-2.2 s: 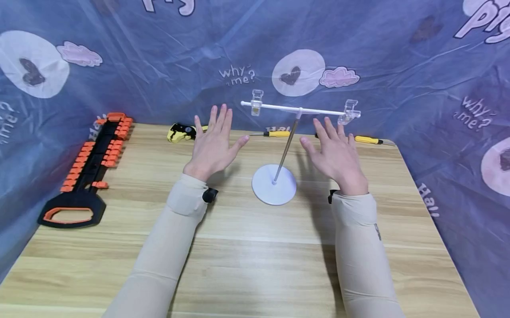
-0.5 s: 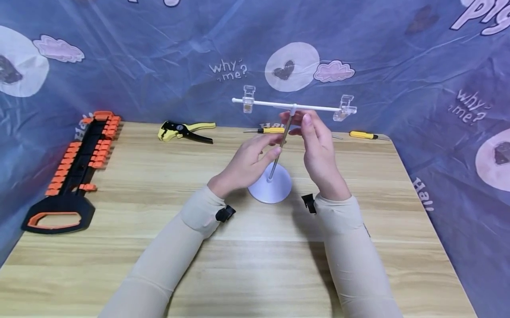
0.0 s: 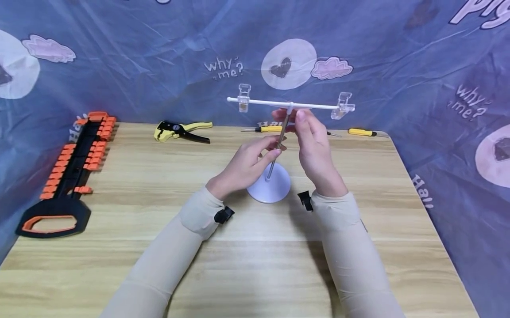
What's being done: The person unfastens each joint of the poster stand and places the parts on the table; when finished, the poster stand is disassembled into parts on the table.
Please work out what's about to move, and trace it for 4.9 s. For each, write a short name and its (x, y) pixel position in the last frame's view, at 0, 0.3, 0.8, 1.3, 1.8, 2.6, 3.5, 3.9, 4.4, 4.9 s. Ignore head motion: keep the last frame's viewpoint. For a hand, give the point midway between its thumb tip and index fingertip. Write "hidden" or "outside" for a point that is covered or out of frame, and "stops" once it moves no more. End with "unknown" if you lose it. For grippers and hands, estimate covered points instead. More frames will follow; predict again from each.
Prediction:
thin metal rod: (279, 145) (279, 144) (279, 147) (278, 146) (279, 146) (279, 146) (279, 147) (276, 154) (277, 156) (279, 147)
left hand: (288, 144) (288, 147) (290, 151) (285, 155) (285, 156) (285, 156) (285, 156) (281, 157) (281, 158) (285, 156)
right hand: (292, 110) (289, 108) (285, 115) (285, 118) (285, 118) (284, 116) (282, 116) (284, 117) stops

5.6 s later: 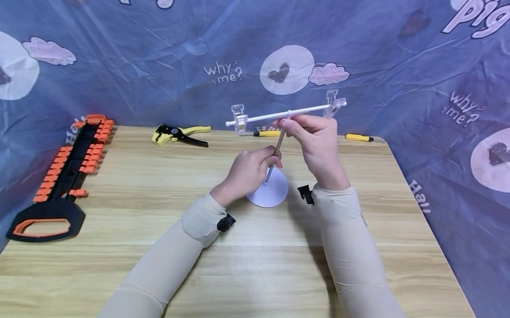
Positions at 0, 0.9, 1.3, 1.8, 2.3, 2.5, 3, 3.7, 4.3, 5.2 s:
white crossbar with two clear clips: (289, 113) (290, 113) (291, 112) (291, 111) (297, 108) (306, 104) (316, 102) (326, 106) (330, 118) (314, 134)
right hand: (284, 120) (287, 120) (286, 119) (287, 118) (293, 114) (300, 110) (310, 106) (320, 110) (332, 121) (320, 137)

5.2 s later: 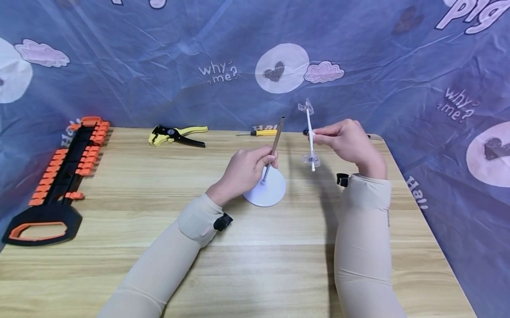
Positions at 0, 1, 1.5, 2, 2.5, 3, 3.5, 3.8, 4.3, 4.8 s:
white crossbar with two clear clips: (310, 133) (303, 143) (299, 148) (298, 148) (299, 150) (298, 152) (298, 154) (297, 156) stops
right hand: (317, 135) (310, 146) (306, 149) (306, 150) (306, 151) (306, 154) (305, 156) (304, 157) stops

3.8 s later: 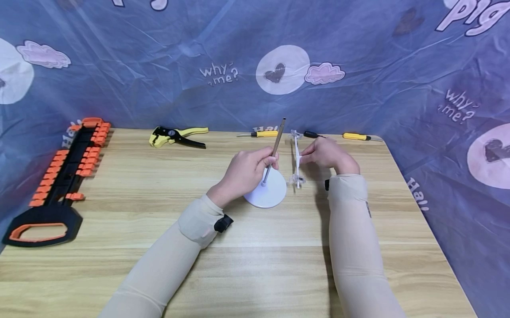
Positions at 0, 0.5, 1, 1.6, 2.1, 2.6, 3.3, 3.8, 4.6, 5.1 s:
right hand: (305, 159) (303, 160) (303, 161) (302, 161) (303, 160) (303, 162) (303, 162) (303, 159) (293, 119) (288, 114)

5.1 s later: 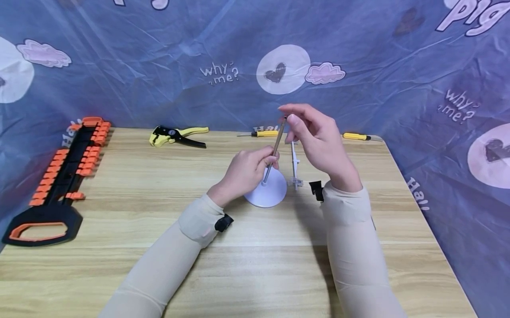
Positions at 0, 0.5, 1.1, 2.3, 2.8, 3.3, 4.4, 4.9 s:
left hand: (281, 160) (281, 159) (282, 161) (273, 181) (271, 187) stops
right hand: (289, 113) (282, 122) (283, 130) (283, 131) (282, 132) (283, 131) (281, 142) (280, 140)

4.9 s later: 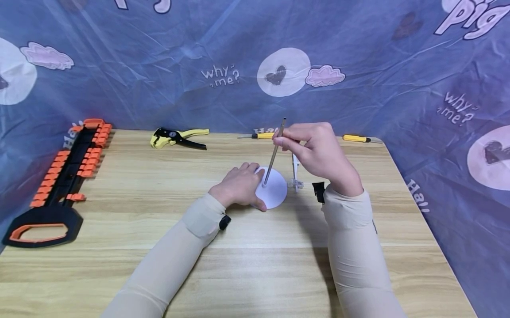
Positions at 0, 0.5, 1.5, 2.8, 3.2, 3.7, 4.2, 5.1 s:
thin metal rod: (275, 151) (275, 150) (277, 149) (305, 140) (307, 139) (308, 142) (303, 146) (303, 157)
right hand: (281, 141) (281, 140) (284, 139) (315, 121) (318, 118) (317, 118) (312, 123) (309, 130)

